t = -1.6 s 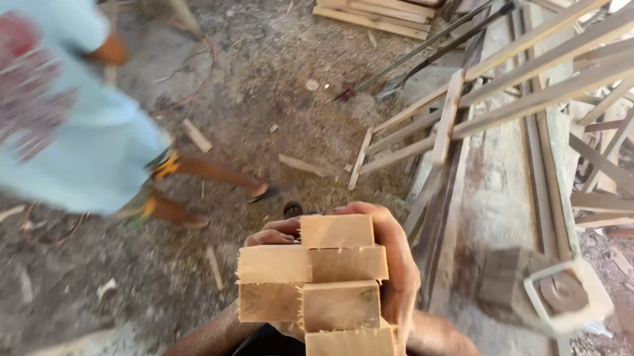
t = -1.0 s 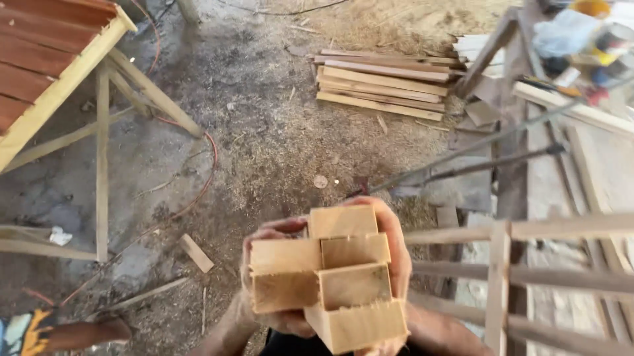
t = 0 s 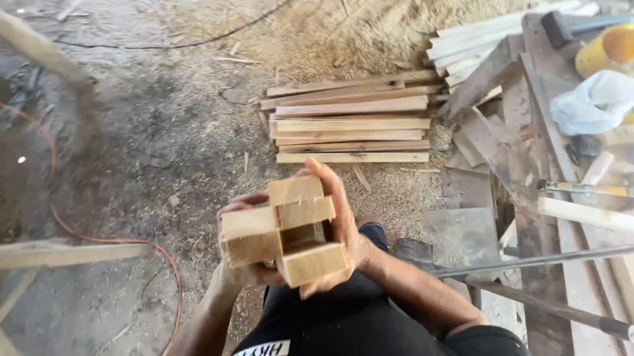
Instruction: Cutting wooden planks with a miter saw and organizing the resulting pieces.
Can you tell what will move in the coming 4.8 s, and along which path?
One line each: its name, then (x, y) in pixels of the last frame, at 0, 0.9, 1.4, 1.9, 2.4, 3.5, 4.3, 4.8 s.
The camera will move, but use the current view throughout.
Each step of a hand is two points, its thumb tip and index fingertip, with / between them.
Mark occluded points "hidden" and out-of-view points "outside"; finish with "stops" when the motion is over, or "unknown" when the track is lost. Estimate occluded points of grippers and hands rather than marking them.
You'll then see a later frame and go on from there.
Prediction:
bundle of short cut wood pieces: (287, 232) (334, 152) (371, 133) (371, 156) stops
left hand: (293, 272)/(251, 204) (342, 77)/(323, 40) (402, 73)/(399, 37) (349, 132)/(349, 120) (231, 196)/(225, 197) (271, 133)/(266, 140) (195, 68)/(196, 69) outside
right hand: (312, 295)/(316, 169) (349, 44)/(353, 23) (436, 54)/(427, 57) (433, 129)/(427, 143) (354, 116)/(350, 130) (376, 175)/(375, 188) (318, 98)/(314, 112) (341, 48)/(334, 60)

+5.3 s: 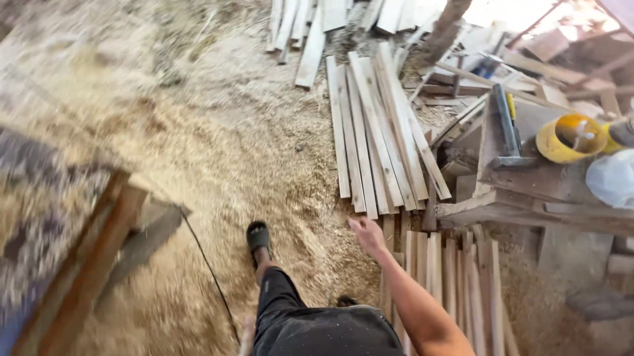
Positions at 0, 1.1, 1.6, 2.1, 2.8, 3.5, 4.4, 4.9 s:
long pale wooden plank: (401, 121) (401, 121) (401, 121) (413, 99) (392, 96) (349, 50) (349, 58) (357, 42)
long pale wooden plank: (376, 129) (376, 129) (376, 129) (376, 129) (376, 129) (384, 117) (337, 78) (347, 65)
left hand: (262, 316)/(266, 311) (299, 92)/(300, 94) (329, 96)/(329, 98) (342, 107)/(341, 109) (363, 93)/(358, 97) (358, 74)/(353, 79) (346, 58)/(358, 72) (353, 33)/(362, 53)
right hand: (352, 220)/(354, 223) (338, 185)/(334, 192) (380, 132)/(385, 137) (396, 110)/(418, 110) (395, 104)/(392, 118) (386, 117)/(404, 117) (345, 84)/(368, 78) (341, 74)/(363, 69)

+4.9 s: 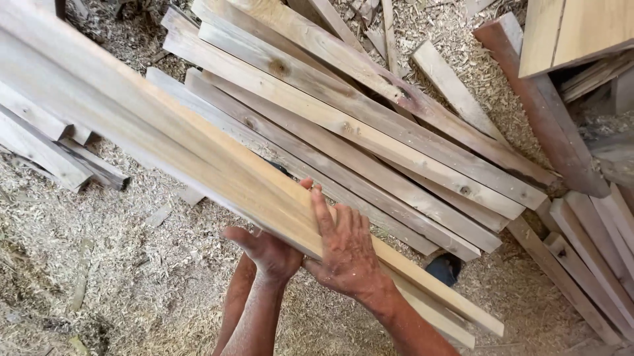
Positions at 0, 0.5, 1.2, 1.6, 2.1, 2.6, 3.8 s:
long pale wooden plank: (243, 193) (208, 175) (236, 168) (253, 171) (233, 167) (241, 177) (240, 177)
long pale wooden plank: (258, 173) (228, 156) (247, 151) (259, 155) (244, 146) (251, 154) (259, 158)
wooden plank with dark reddish knot: (396, 91) (385, 80) (395, 82) (383, 90) (369, 79) (369, 67) (369, 67)
pale wooden plank with small knots: (347, 130) (347, 130) (347, 130) (347, 130) (347, 130) (361, 130) (359, 161)
left hand: (222, 229)/(276, 176) (232, 220)/(261, 170) (245, 214)/(278, 169) (253, 215)/(283, 171) (252, 219)/(283, 175) (256, 225)/(287, 184) (262, 222)/(285, 200)
right hand: (305, 267)/(318, 194) (377, 132)/(401, 93) (416, 106)/(430, 101) (388, 112)/(401, 93) (378, 147)/(394, 107) (381, 156)/(392, 126) (350, 187)/(369, 151)

